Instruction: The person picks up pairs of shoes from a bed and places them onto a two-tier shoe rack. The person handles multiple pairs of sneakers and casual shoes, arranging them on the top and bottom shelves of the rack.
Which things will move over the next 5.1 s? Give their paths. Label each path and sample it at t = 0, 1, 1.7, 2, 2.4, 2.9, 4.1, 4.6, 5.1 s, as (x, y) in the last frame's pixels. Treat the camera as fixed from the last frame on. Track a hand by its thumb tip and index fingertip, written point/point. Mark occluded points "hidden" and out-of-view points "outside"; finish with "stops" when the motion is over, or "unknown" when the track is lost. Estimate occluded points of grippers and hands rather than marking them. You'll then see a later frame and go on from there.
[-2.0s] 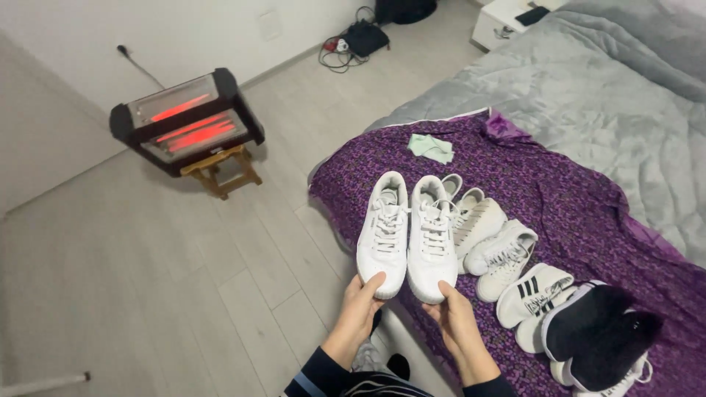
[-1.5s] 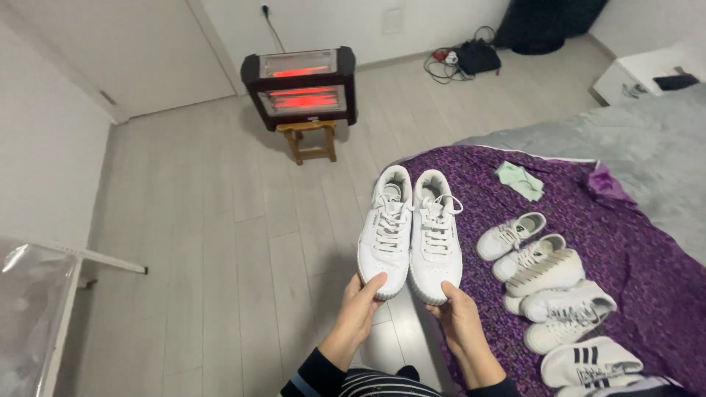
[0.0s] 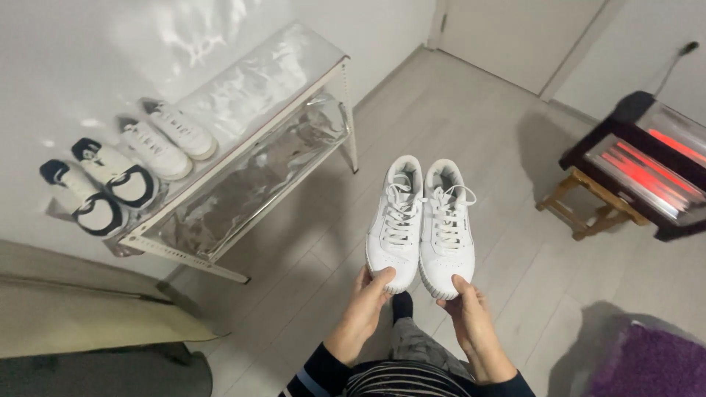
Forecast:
white Puma sneaker: (396, 224) (204, 118) (180, 61) (206, 26) (221, 1) (230, 7) (239, 29) (233, 24) (236, 30)
white Puma sneaker: (447, 228) (264, 115) (238, 54) (246, 8) outside outside outside outside (260, 7)
left hand: (392, 271)/(387, 253) (73, 123)/(122, 128) (66, 23)/(118, 46) outside/(162, 12) outside outside (217, 4)/(222, 35) outside/(213, 34) (196, 1)/(205, 15)
right hand: (455, 277)/(442, 270) (213, 148)/(218, 153) (195, 57)/(204, 75) outside/(218, 15) outside outside/(247, 4) outside/(250, 6) outside/(250, 16) outside

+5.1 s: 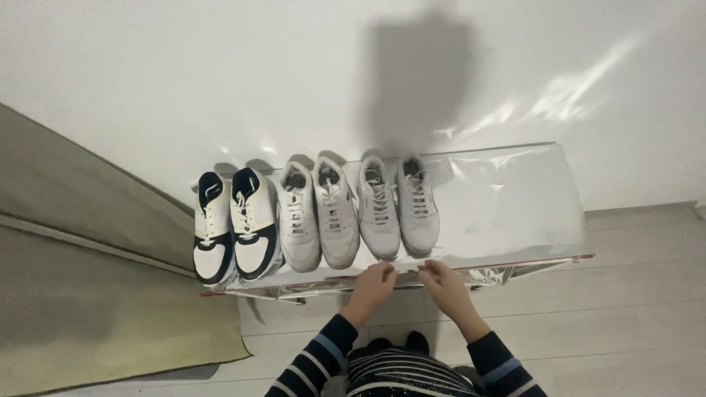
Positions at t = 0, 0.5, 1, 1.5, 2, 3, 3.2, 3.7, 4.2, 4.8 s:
left hand: (395, 273)/(393, 268) (420, 294)/(423, 272) (477, 332)/(484, 305) (556, 371)/(558, 351) outside outside outside outside outside outside
right hand: (418, 272)/(423, 265) (433, 299)/(454, 277) (482, 341)/(513, 323) (557, 374)/(578, 360) outside outside outside outside outside outside

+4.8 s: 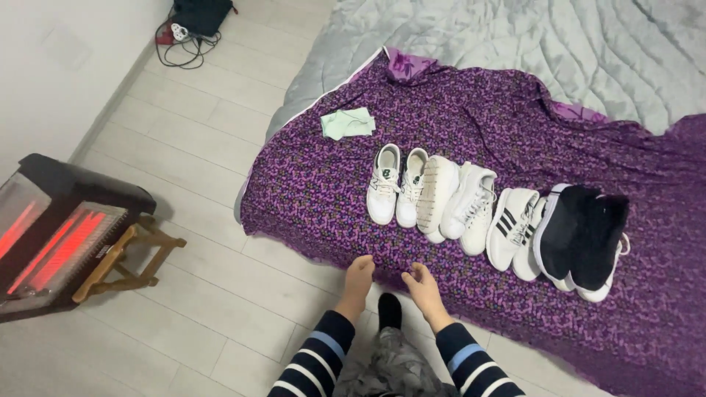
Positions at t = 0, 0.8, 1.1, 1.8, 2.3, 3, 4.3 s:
white New Balance sneaker: (384, 184) (386, 186) (389, 180) (361, 188) (308, 209) (247, 301) outside
white New Balance sneaker: (411, 187) (415, 187) (419, 190) (392, 194) (356, 197) (283, 280) outside
left hand: (374, 263)/(372, 255) (388, 215)/(372, 223) (393, 198)/(380, 213) (359, 211)/(353, 216) (310, 248)/(309, 244) (309, 345)/(296, 333) outside
right hand: (402, 272)/(412, 264) (408, 225)/(410, 231) (427, 217)/(420, 230) (397, 226)/(394, 224) (372, 237)/(370, 230) (328, 302)/(316, 298) outside

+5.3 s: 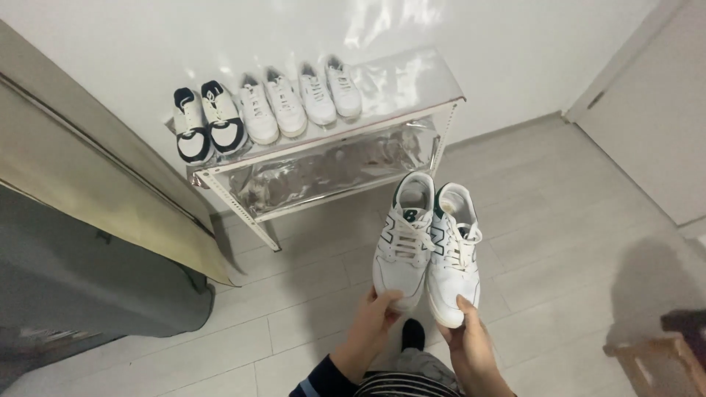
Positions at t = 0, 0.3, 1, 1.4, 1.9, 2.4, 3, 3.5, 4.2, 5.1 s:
white New Balance sneaker: (404, 240) (414, 186) (391, 123) (375, 85) (374, 68) (370, 60) (371, 64) (368, 81) stops
white New Balance sneaker: (453, 254) (460, 191) (427, 118) (409, 86) (405, 70) (397, 60) (396, 67) (393, 76) stops
left hand: (401, 292)/(390, 275) (417, 233)/(403, 226) (400, 160)/(390, 163) (384, 120)/(378, 123) (389, 89)/(377, 106) (388, 77)/(374, 95) (387, 84)/(372, 103) (389, 122)/(373, 136) (404, 118)/(407, 110) (458, 173)/(471, 157)
right hand: (460, 297)/(452, 289) (472, 229)/(461, 228) (440, 149)/(432, 151) (417, 112)/(417, 111) (412, 86)/(413, 96) (401, 68)/(403, 88) (402, 82)/(404, 101) (405, 98)/(405, 119) (416, 134)/(427, 129) (462, 193)/(492, 192)

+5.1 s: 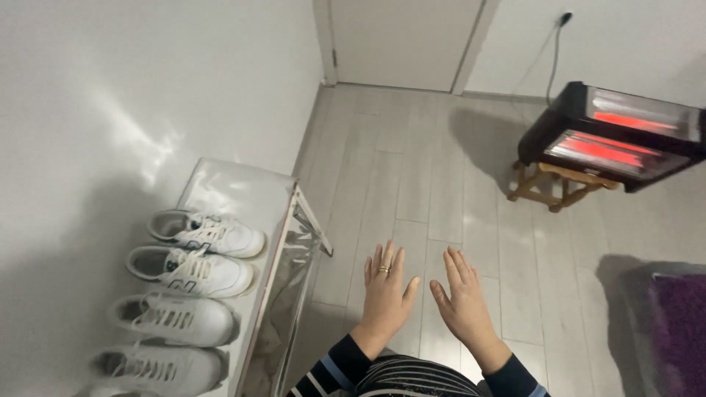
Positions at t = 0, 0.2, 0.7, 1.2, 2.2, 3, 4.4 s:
left hand: (417, 278)/(403, 249) (464, 295)/(452, 262) (585, 381)/(573, 338) outside outside outside outside
right hand: (432, 283)/(445, 253) (479, 302)/(496, 273) (598, 386)/(627, 361) outside outside outside outside

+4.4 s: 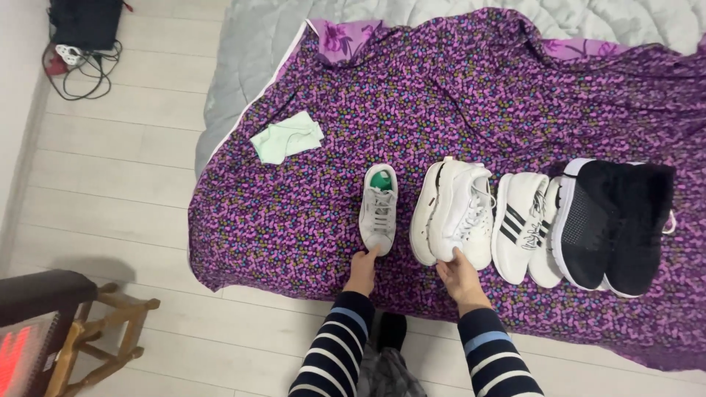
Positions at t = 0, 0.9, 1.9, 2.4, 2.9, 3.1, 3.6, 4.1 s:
white sneaker with green insole: (378, 210) (383, 196) (307, 283) (248, 396) outside outside outside outside
plain white lace-up sneaker: (459, 212) (460, 207) (363, 288) (309, 382) outside outside outside outside
left hand: (382, 246)/(363, 254) (389, 224)/(376, 229) (311, 345)/(313, 330) outside outside outside outside outside
right hand: (455, 243)/(449, 251) (462, 232)/(457, 240) (389, 325)/(392, 304) outside/(355, 366) outside outside outside outside

